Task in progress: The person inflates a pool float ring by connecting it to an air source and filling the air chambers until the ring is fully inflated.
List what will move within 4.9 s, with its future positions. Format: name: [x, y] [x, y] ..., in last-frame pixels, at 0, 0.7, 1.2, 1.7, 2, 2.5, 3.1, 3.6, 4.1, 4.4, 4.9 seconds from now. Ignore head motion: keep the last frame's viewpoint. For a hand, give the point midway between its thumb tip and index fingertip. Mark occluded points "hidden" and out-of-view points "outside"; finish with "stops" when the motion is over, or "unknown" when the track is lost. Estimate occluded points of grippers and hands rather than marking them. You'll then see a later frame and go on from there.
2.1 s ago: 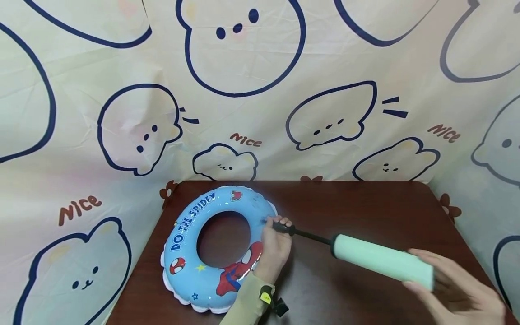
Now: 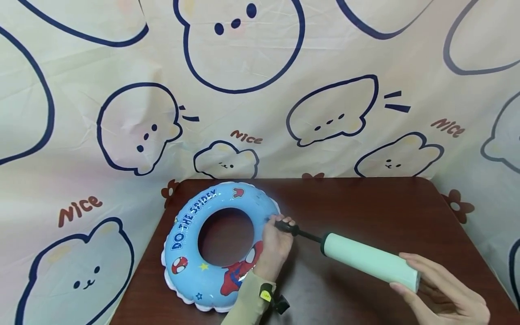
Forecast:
blue Spider-Man swim ring: [221, 245] [221, 246] [220, 245] [221, 245] [224, 245] [224, 244] [225, 244] [229, 248] stops
mint green hand pump: [360, 258] [337, 247] [321, 238] [318, 234] [325, 234] [323, 226] [326, 227] [327, 226] [327, 230] [327, 229] [329, 223]
left hand: [269, 213] [268, 212] [267, 214] [271, 210] [271, 213] [274, 211] [277, 209] [260, 222] [265, 216] stops
right hand: [396, 270] [362, 258] [338, 247] [338, 242] [347, 239] [331, 235] [293, 226] [291, 225] [289, 228] [290, 227] [292, 223]

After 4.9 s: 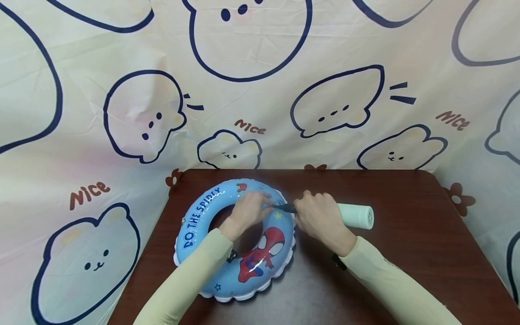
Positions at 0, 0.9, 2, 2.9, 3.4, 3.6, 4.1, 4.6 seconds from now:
mint green hand pump: [331, 213] [333, 206] [355, 211] [372, 230] [380, 231] stops
right hand: [295, 213] [297, 207] [312, 203] [360, 210] [355, 200] [315, 188] [271, 196] [266, 199]

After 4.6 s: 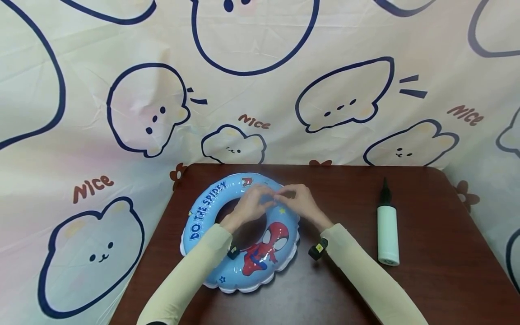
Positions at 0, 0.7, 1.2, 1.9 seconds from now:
left hand: [273, 199] [269, 202] [262, 207] [262, 207]

